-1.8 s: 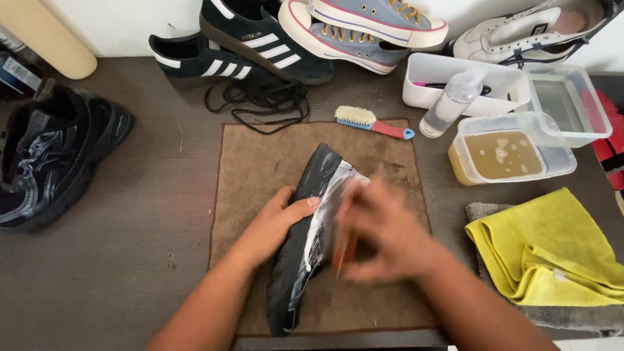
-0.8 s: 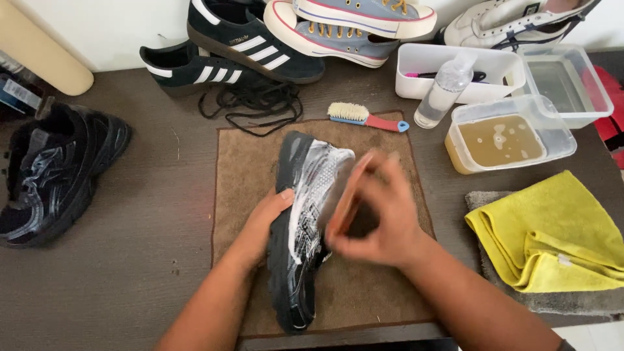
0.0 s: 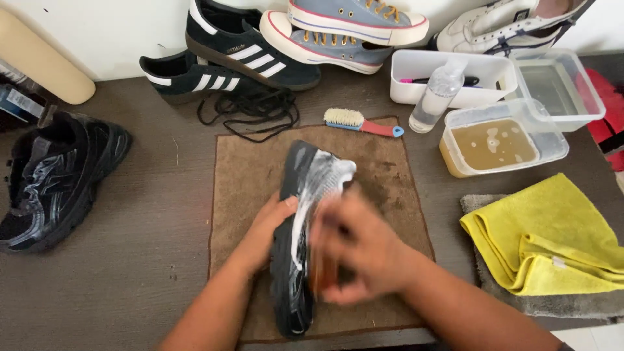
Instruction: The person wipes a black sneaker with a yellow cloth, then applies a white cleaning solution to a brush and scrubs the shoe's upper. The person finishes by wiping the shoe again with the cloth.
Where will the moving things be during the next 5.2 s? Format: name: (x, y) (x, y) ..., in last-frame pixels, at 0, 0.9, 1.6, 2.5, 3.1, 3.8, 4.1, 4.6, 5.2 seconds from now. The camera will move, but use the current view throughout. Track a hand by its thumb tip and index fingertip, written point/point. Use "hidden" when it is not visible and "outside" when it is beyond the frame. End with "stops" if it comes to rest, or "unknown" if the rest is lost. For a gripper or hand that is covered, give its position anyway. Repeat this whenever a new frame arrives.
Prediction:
black mesh sneaker: (302, 234) (313, 242) (304, 244) (307, 243) (310, 242) (303, 237) (308, 241) (305, 245) (302, 244)
wooden scrub brush: (323, 250) (351, 179) (323, 200) (341, 187) (355, 184) (337, 203) (353, 186) (334, 234) (339, 215)
left hand: (292, 200)/(305, 194) (311, 206)/(308, 203) (309, 207)/(305, 202) (307, 205)/(289, 193) (304, 207)/(295, 199) (295, 201)/(313, 194) (304, 208)/(312, 201) (307, 209)/(293, 194) (304, 212)/(308, 199)
right hand: (327, 271)/(330, 219) (339, 200)/(361, 147) (323, 225)/(336, 155) (335, 208)/(355, 153) (338, 236)/(345, 173) (328, 241)/(358, 165) (329, 222)/(355, 144) (335, 270)/(329, 191) (345, 229)/(344, 199)

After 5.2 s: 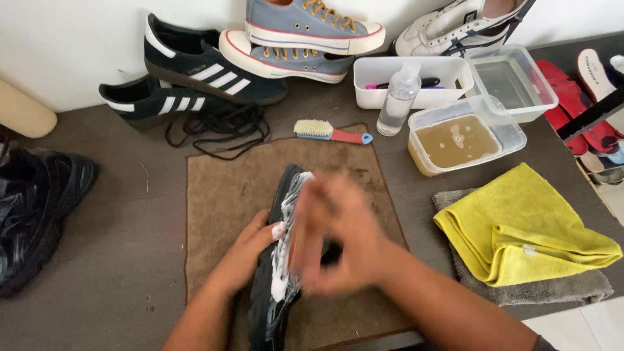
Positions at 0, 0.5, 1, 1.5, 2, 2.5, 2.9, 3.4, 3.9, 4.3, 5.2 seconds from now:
wooden scrub brush: (306, 229) (323, 207) (299, 264) (319, 210) (297, 231) (312, 224) (325, 196) (295, 255) (319, 187) (304, 204) (313, 233)
left hand: (278, 227)/(283, 213) (275, 224)/(286, 216) (275, 223)/(286, 217) (274, 222)/(264, 210) (275, 222)/(285, 212) (275, 223)/(285, 214) (275, 224)/(282, 216) (270, 223)/(273, 219) (274, 222)/(268, 215) (279, 220)/(264, 215) (273, 221)/(286, 219)
right hand: (313, 243)/(312, 212) (315, 273)/(307, 210) (306, 288)/(312, 220) (304, 276)/(303, 209) (304, 242)/(312, 190) (317, 288)/(301, 218) (314, 239)/(312, 195) (299, 272)/(290, 211) (311, 241)/(310, 180) (299, 233)/(315, 167) (313, 285)/(299, 234)

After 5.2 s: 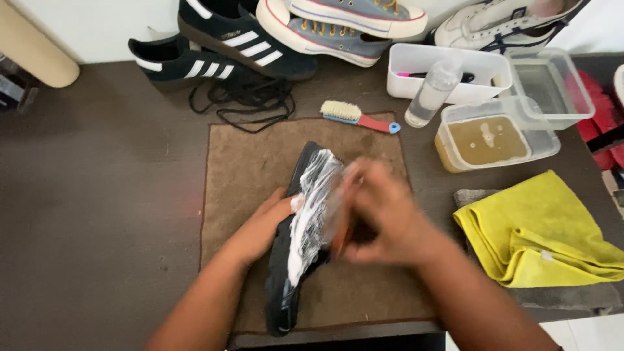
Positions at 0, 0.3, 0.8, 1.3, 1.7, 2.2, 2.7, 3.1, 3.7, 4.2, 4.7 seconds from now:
wooden scrub brush: (340, 214) (321, 239) (344, 197) (322, 252) (326, 230) (338, 207) (311, 250) (332, 215) (322, 213) (360, 170) (328, 234)
left hand: (299, 198)/(308, 199) (298, 198)/(308, 190) (311, 192)/(294, 185) (298, 197)/(285, 188) (299, 198)/(313, 201) (304, 188)/(290, 184) (298, 198)/(312, 202) (304, 188)/(292, 187) (306, 194)/(281, 189) (302, 199)/(284, 189) (300, 199)/(282, 189)
right hand: (334, 265)/(328, 213) (330, 282)/(319, 230) (327, 242)/(350, 167) (325, 289)/(320, 222) (324, 277)/(316, 229) (325, 244)/(354, 176) (316, 289)/(308, 240) (322, 267)/(320, 218) (330, 215)/(351, 150) (343, 208)/(351, 159) (327, 267)/(335, 189)

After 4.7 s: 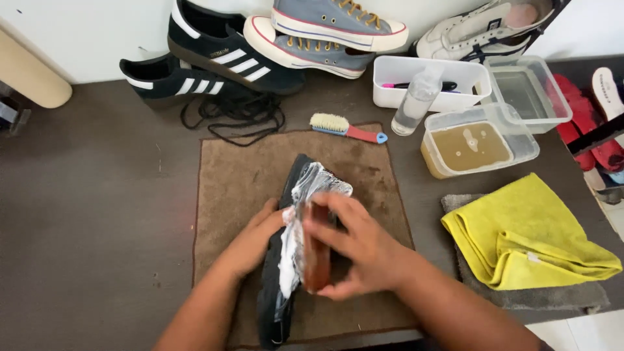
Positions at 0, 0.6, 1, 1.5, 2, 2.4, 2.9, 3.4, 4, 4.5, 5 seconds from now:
wooden scrub brush: (315, 246) (332, 208) (317, 233) (331, 235) (348, 188) (342, 180) (309, 236) (343, 190) (341, 202) (302, 262) (330, 207)
left hand: (289, 212)/(273, 202) (290, 207)/(273, 203) (289, 209)/(273, 199) (286, 210)/(270, 200) (291, 207)/(272, 203) (290, 207)/(271, 204) (288, 211)/(274, 198) (287, 212)/(296, 203) (299, 202)/(280, 197) (290, 203)/(272, 199) (291, 206)/(272, 203)
right hand: (316, 278)/(319, 201) (318, 255)/(328, 187) (319, 252)/(329, 180) (334, 287)/(317, 217) (333, 239)/(339, 173) (326, 210)/(353, 154) (311, 284)/(309, 197) (325, 229)/(347, 160) (326, 250)/(331, 192) (304, 288)/(302, 228) (316, 268)/(316, 198)

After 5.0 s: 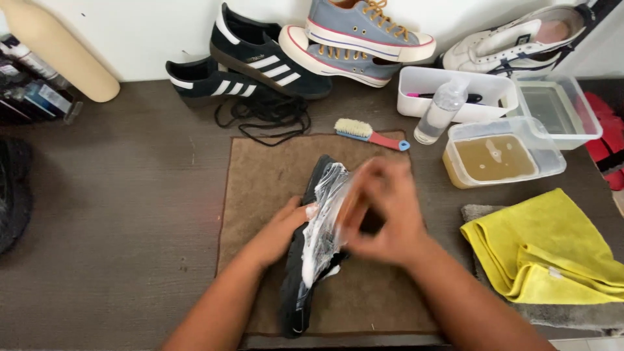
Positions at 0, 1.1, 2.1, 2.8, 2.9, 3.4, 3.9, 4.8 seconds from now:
wooden scrub brush: (353, 204) (350, 194) (344, 216) (327, 256) (350, 220) (351, 207) (359, 193) (330, 255)
left hand: (315, 201)/(294, 200) (313, 205)/(300, 198) (314, 204)/(298, 201) (308, 205)/(318, 213) (310, 207)/(321, 208) (316, 212)/(326, 206) (316, 213)/(327, 206) (313, 209)/(301, 198)
right hand: (336, 261)/(341, 194) (330, 217)/(359, 166) (337, 229)/(365, 175) (326, 284)/(324, 226) (340, 265)/(347, 250) (354, 219)/(381, 168) (342, 255)/(354, 184) (333, 298)/(332, 221)

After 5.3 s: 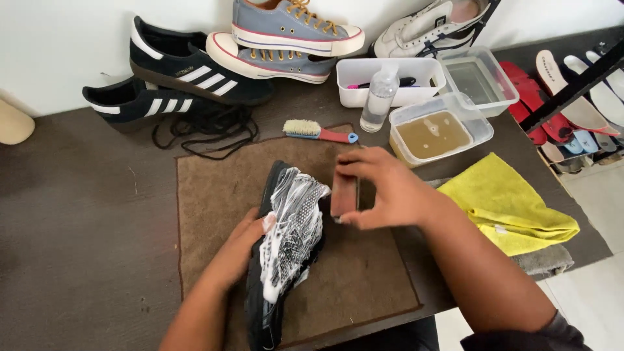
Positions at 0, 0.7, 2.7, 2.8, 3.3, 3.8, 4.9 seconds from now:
black mesh sneaker: (286, 252) (285, 249) (236, 229) (239, 228) (278, 231) (281, 231) (279, 248)
wooden scrub brush: (344, 190) (340, 176) (341, 164) stops
yellow cloth: (507, 206) (507, 206) (504, 202) (502, 199) (487, 220) (490, 215) (483, 223)
left hand: (270, 220)/(279, 213) (270, 216)/(260, 209) (214, 228)/(211, 231) (218, 221)/(214, 225) (257, 219)/(264, 206) (268, 224)/(262, 196) (262, 216)/(270, 221)
right hand: (344, 225)/(338, 169) (334, 208)/(318, 158) (517, 230)/(512, 219) (516, 221)/(507, 213) (512, 192)/(534, 179) (513, 208)/(527, 203) (473, 216)/(463, 204)

